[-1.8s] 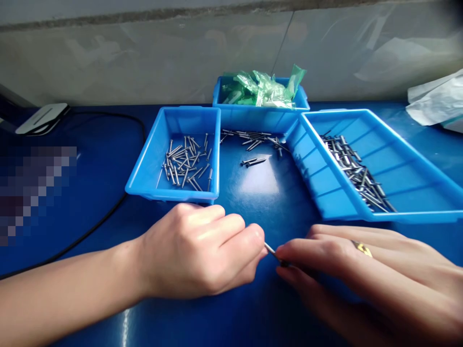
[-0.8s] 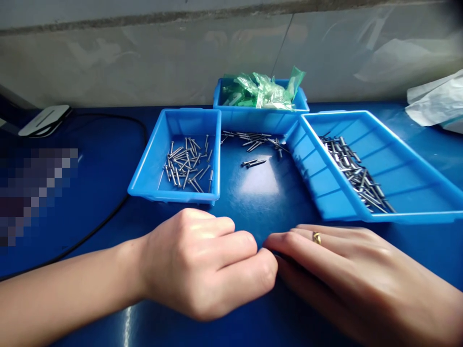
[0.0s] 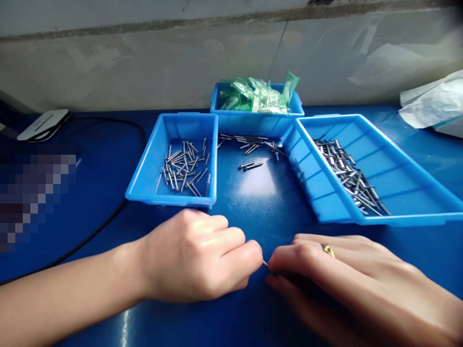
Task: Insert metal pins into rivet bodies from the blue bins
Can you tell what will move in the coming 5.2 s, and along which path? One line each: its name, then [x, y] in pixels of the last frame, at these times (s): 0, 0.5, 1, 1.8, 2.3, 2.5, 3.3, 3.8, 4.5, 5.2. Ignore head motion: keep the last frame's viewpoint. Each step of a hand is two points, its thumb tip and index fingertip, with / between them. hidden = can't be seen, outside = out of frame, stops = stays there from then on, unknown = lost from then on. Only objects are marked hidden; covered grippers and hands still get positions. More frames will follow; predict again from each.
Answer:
silver threaded metal pin: [266, 265] [270, 249] [264, 243] [259, 241] [264, 252] stops
left hand: [250, 245]/[235, 258] [251, 247]/[229, 261] [269, 265]/[240, 266] [251, 246]/[230, 259] [259, 250]/[234, 258] [261, 248]/[236, 255] [257, 249]/[246, 250] [257, 249]/[245, 254] [257, 251]/[242, 257] [255, 246]/[241, 254]
right hand: [279, 255]/[287, 298] [288, 260]/[286, 291] [285, 259]/[295, 307] [284, 269]/[249, 275] [287, 244]/[289, 282] [286, 247]/[298, 295] [286, 247]/[286, 285] [289, 237]/[286, 280] [286, 242]/[285, 280] [286, 243]/[279, 273]

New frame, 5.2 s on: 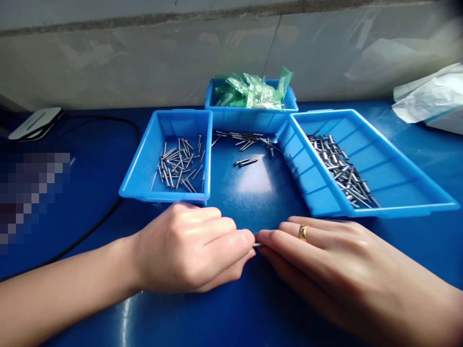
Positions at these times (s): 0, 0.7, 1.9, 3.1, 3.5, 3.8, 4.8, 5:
silver threaded metal pin: [258, 245] [261, 242] hidden [263, 243] [261, 251] [263, 240] [254, 258] [255, 257]
left hand: [249, 240]/[236, 248] [252, 248]/[247, 244] [250, 252]/[252, 257] [241, 237]/[227, 253] [245, 241]/[226, 256] [247, 243]/[230, 253] [241, 239]/[225, 257] [246, 241]/[221, 264]
right hand: [278, 236]/[273, 266] [281, 234]/[273, 267] [272, 240]/[274, 269] [262, 265]/[276, 266] [265, 254]/[278, 284] [277, 239]/[287, 280] [270, 252]/[284, 291] [268, 255]/[286, 299]

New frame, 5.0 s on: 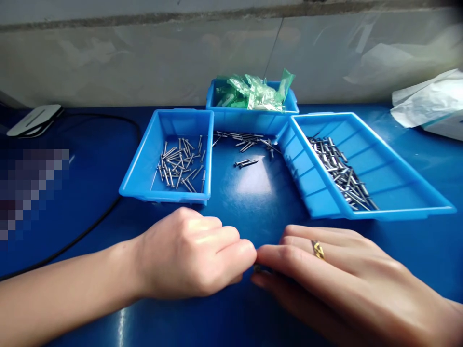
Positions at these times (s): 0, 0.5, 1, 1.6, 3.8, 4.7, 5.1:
silver threaded metal pin: [242, 162] [242, 162] [242, 162] [242, 162] [249, 254] [248, 236] [250, 239]
left hand: [246, 243]/[221, 266] [245, 240]/[233, 257] [249, 275]/[258, 260] [242, 240]/[229, 254] [244, 233]/[222, 251] [236, 228]/[226, 246] [240, 252]/[249, 257]
right hand: [268, 257]/[286, 301] [282, 260]/[296, 300] [273, 243]/[278, 284] [271, 259]/[271, 289] [266, 258]/[256, 274] [272, 229]/[271, 266] [276, 230]/[273, 269]

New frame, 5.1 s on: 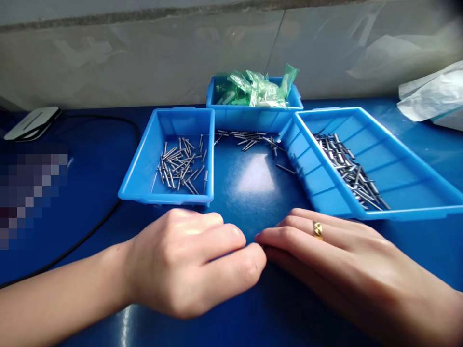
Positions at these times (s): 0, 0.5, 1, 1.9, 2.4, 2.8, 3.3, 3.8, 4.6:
silver threaded metal pin: [254, 240] [256, 245] [259, 249] [263, 248] [258, 251] [259, 250] [259, 249] [259, 249] hidden
left hand: [245, 256]/[254, 260] [243, 250]/[244, 255] [240, 242]/[224, 259] [238, 250]/[233, 266] [236, 241]/[228, 256] [254, 254]/[244, 259] [253, 260]/[238, 268] [246, 238]/[229, 250] [249, 263]/[248, 276]
right hand: [283, 233]/[279, 272] [270, 248]/[288, 286] [277, 241]/[290, 283] [284, 244]/[284, 281] [282, 252]/[295, 291] [281, 240]/[279, 275] [267, 263]/[281, 279] [274, 255]/[280, 275] [272, 248]/[279, 278]

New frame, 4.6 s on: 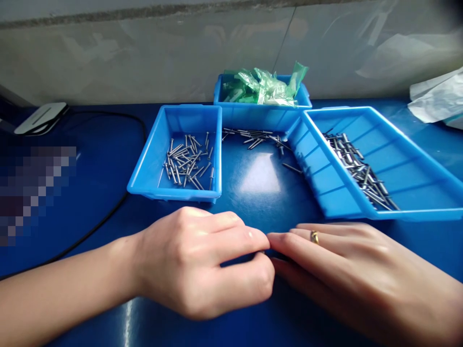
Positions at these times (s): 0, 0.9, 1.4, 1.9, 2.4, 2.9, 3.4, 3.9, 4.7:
silver threaded metal pin: hidden [267, 245] [269, 247] [270, 252] [272, 266] [273, 252] [269, 244] [269, 242] [267, 240]
left hand: [257, 259]/[255, 273] [254, 239]/[244, 244] [258, 253]/[247, 258] [247, 235]/[236, 250] [256, 255]/[263, 258] [250, 246]/[252, 253] [256, 247]/[249, 253] [249, 238]/[232, 253] [253, 238]/[231, 251]
right hand: [281, 244]/[286, 276] [292, 243]/[298, 283] [292, 246]/[295, 285] unknown

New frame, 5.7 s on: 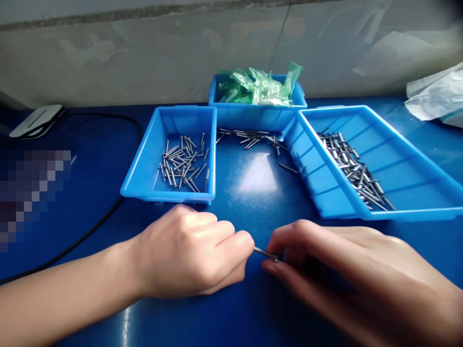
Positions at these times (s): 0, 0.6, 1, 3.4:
silver threaded metal pin: [265, 254] [266, 261] [259, 265] [200, 139]
left hand: [238, 236]/[222, 257] [245, 240]/[225, 258] [245, 240]/[225, 258] [186, 150]/[180, 179]
right hand: [267, 246]/[273, 269] [270, 263]/[263, 278] [272, 269]/[270, 288] [241, 234]/[231, 201]

